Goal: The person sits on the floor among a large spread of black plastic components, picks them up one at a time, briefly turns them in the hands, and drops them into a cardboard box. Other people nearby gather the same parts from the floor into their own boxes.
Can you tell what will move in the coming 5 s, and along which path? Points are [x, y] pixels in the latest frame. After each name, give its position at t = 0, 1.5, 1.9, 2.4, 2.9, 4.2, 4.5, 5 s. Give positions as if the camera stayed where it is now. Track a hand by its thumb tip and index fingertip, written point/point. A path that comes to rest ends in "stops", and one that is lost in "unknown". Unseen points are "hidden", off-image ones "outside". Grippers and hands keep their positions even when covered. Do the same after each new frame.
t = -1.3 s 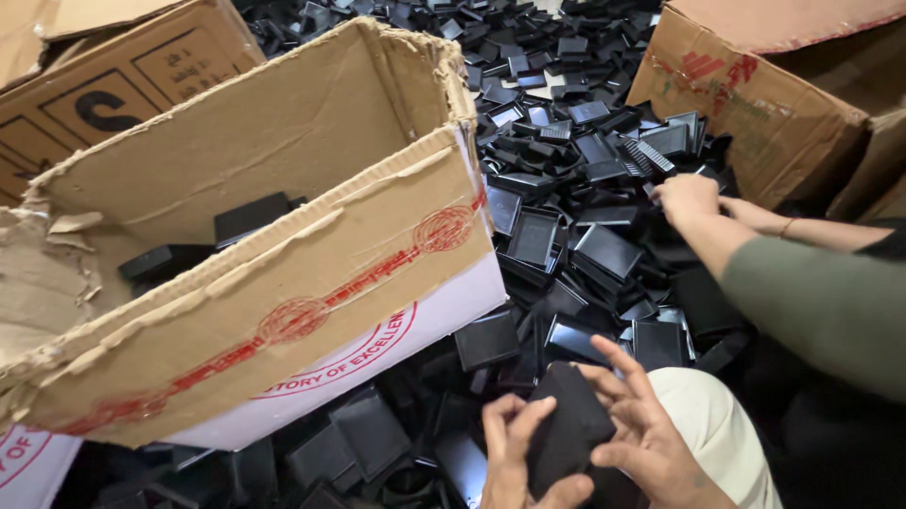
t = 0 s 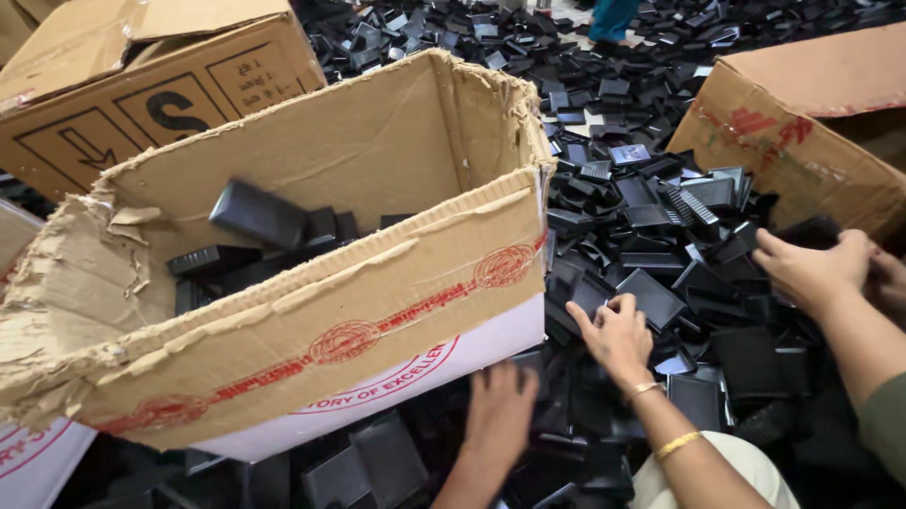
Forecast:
black plastic case: [606, 308] outside [324, 130] hidden hidden hidden hidden hidden
black plastic case: hidden [618, 368] [618, 368] [626, 375] [664, 431] [610, 482] [604, 501] [614, 485]
left hand: [524, 408]/[531, 368] outside/[512, 489] [392, 300]/[395, 275] [572, 392]/[552, 360] [621, 437]/[637, 401] outside outside outside/[601, 507]
right hand: [558, 305]/[590, 322] outside/[570, 485] [613, 388]/[611, 328] [633, 416]/[632, 365] [678, 437]/[674, 388] outside/[644, 413] outside/[648, 423] outside/[646, 417]

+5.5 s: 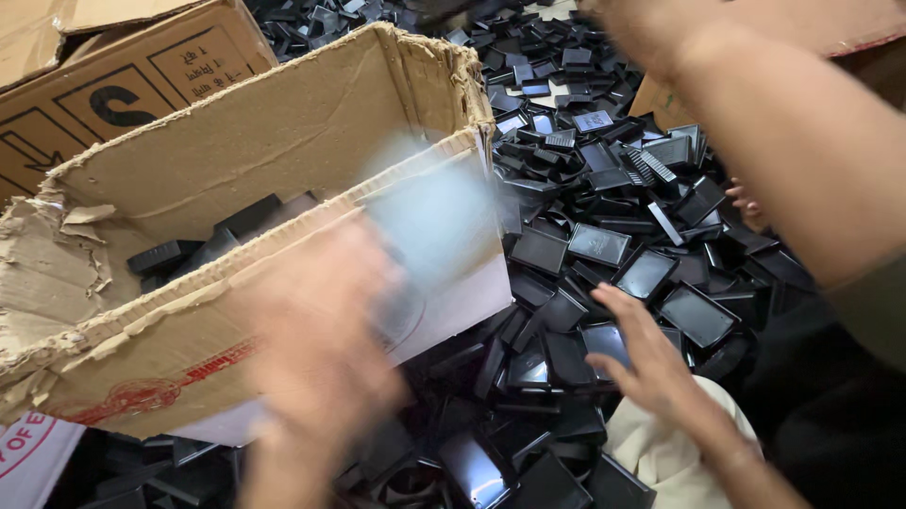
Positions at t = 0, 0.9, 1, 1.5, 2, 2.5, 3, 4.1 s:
black plastic case: [432, 212] [174, 264] [174, 264] [174, 264] [174, 264] [174, 264] [174, 264] hidden
black plastic case half: hidden [602, 322] [602, 322] [602, 322] [594, 326] [624, 372] [546, 433] [310, 233]
black plastic case half: hidden hidden hidden hidden hidden [534, 400] [526, 436] [307, 231]
left hand: [388, 315]/[397, 277] [538, 252]/[526, 240] [525, 256]/[511, 247] [498, 244]/[491, 237] [512, 256]/[512, 257] [527, 423]/[524, 381] [545, 460]/[514, 413] [311, 304]/[292, 267]
right hand: [596, 372]/[595, 309] [603, 357]/[615, 322] [602, 353]/[614, 316] [593, 364]/[600, 327] [592, 364]/[597, 329] [622, 405]/[652, 342] [566, 471]/[551, 386] [534, 363]/[527, 325]

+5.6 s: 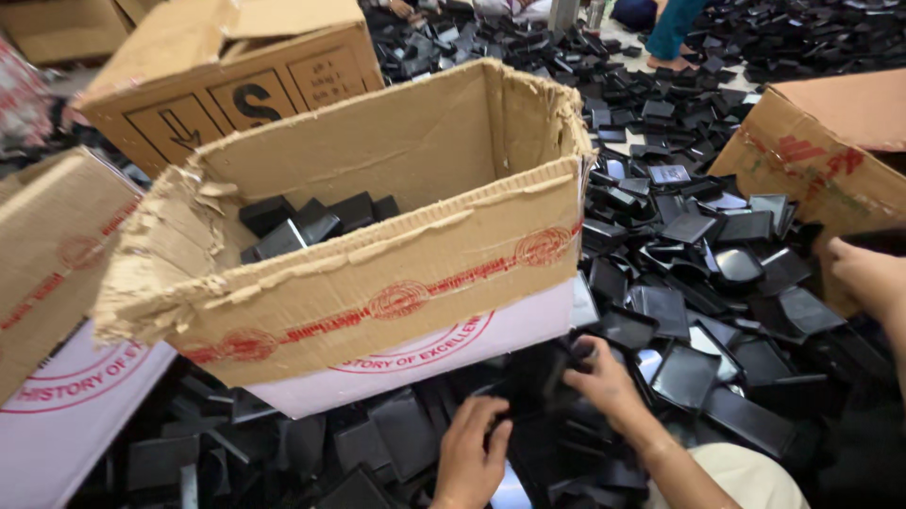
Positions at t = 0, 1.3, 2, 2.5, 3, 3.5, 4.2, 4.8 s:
black plastic case half: hidden [458, 445] [408, 459] [355, 488] [516, 479] [548, 484] [285, 144] [247, 227]
curved black plastic piece: [563, 368] [707, 353] hidden hidden hidden hidden hidden hidden
black plastic case half: hidden hidden hidden [548, 356] [549, 468] [562, 484] [285, 144] [247, 227]
left hand: [515, 428]/[509, 406] [494, 486]/[434, 427] [412, 489]/[373, 437] [367, 495]/[327, 445] outside/[517, 462] [546, 503]/[541, 477] [279, 298]/[191, 260] [275, 448]/[228, 421]
right hand: [555, 371]/[572, 332] [627, 377]/[708, 319] [498, 362]/[508, 331] [535, 380]/[542, 316] outside/[545, 429] [544, 494]/[537, 424] outside/[415, 488] outside/[502, 501]

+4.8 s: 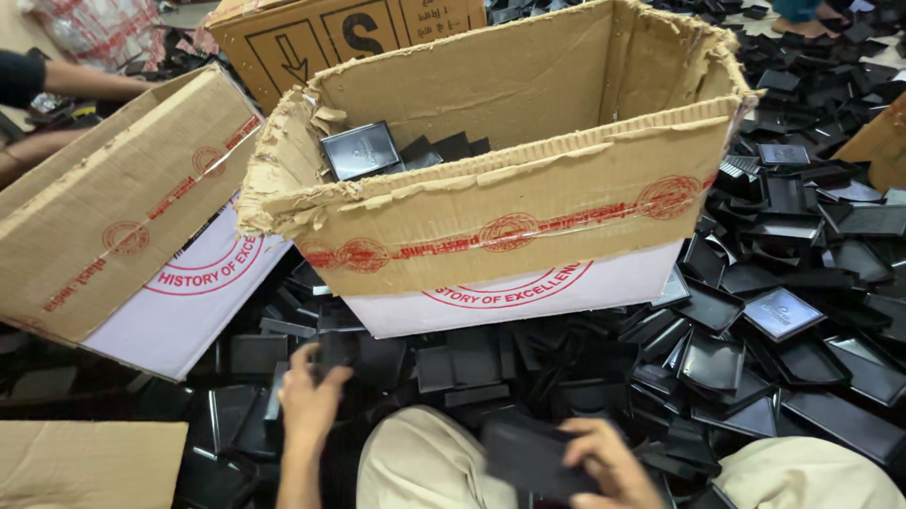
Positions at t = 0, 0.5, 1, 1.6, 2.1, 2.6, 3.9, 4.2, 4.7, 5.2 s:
black plastic case half: [538, 460] [687, 505] outside outside [692, 500] outside [425, 136] [420, 145] stops
black plastic piece: [335, 353] [268, 44] hidden hidden hidden hidden hidden hidden hidden hidden
black plastic case half: hidden hidden hidden [586, 406] [650, 503] outside [424, 136] [420, 145] stops
black plastic case half: hidden hidden hidden hidden hidden hidden hidden hidden [598, 390] [530, 427]
left hand: [352, 367]/[314, 337] [342, 138]/[263, 64] [526, 366]/[502, 349] [563, 432]/[556, 389] outside/[667, 460] [641, 450]/[618, 409] [603, 382]/[605, 365] [649, 337]/[638, 290] [618, 411]/[613, 359] [523, 406]/[536, 382]
right hand: [566, 498]/[562, 455] outside/[714, 439] outside/[753, 461] outside/[901, 184] outside/[858, 185] outside [738, 348]/[714, 276] [732, 363]/[723, 297] [714, 306]/[765, 289] [750, 353]/[723, 290]

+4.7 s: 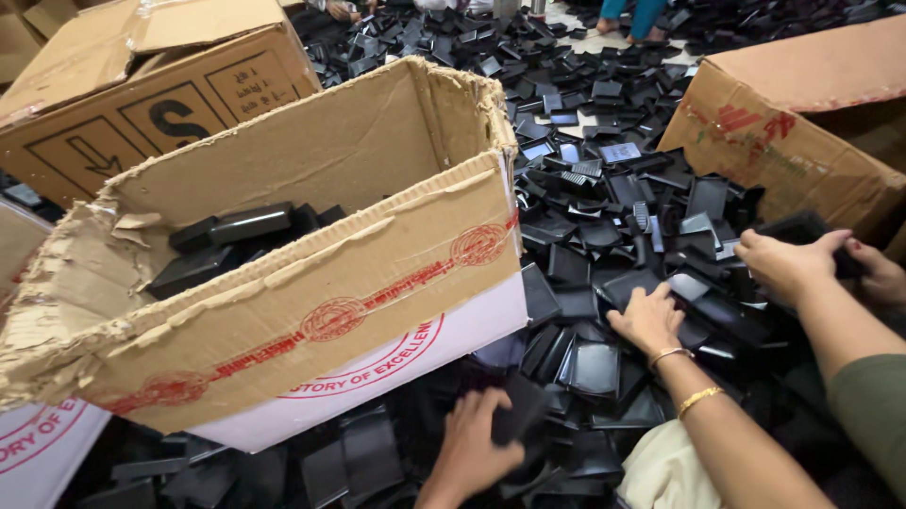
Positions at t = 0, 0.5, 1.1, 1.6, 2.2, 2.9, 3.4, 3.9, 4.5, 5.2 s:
black plastic case half: [520, 410] [465, 473] [385, 473] [406, 483] outside [433, 365] [237, 237] stops
black plastic case half: hidden hidden [630, 305] [665, 321] [590, 501] [432, 372] [237, 237] stops
black plastic case half: hidden hidden hidden hidden hidden hidden outside [609, 507] outside outside
black plastic case half: hidden hidden hidden hidden hidden hidden hidden [497, 413] outside outside
left hand: [526, 436]/[511, 384] [434, 463]/[450, 428] outside/[356, 458] outside/[373, 469] outside [348, 472]/[337, 458] [468, 382]/[445, 345] [504, 448]/[494, 410] outside outside
right hand: [592, 304]/[628, 276] [632, 337]/[597, 285] [622, 350]/[616, 283] [633, 334]/[657, 285] outside/[593, 433] outside/[559, 470] [903, 132]/[709, 157] outside/[711, 144] outside/[564, 476] outside/[580, 479]

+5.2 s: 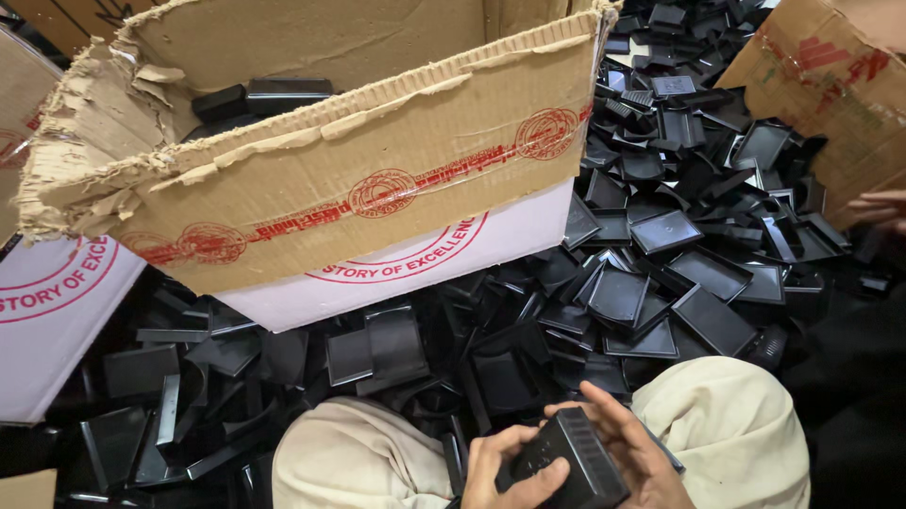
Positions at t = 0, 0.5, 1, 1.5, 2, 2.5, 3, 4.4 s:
black plastic case half: [566, 460] [568, 452] [321, 48] [281, 97] stops
black plastic case half: [561, 460] [568, 452] [321, 48] [281, 97] stops
ribbed black plastic piece: hidden hidden hidden [471, 448] [449, 444] [444, 436] hidden hidden
black plastic case half: hidden hidden hidden [549, 470] [549, 470] [587, 473] [625, 433] [645, 401]
left hand: [567, 470]/[547, 434] [542, 478]/[527, 430] [333, 285]/[322, 275] [486, 463]/[462, 438] [456, 472]/[447, 441] [421, 464]/[425, 434] [302, 160]/[291, 104] [606, 397]/[586, 343]
right hand: [595, 499]/[589, 390] [594, 455]/[586, 411] [509, 494]/[514, 468] [574, 491]/[573, 456] outside/[576, 468] outside/[592, 467] [639, 470]/[665, 385] [662, 372]/[627, 338]

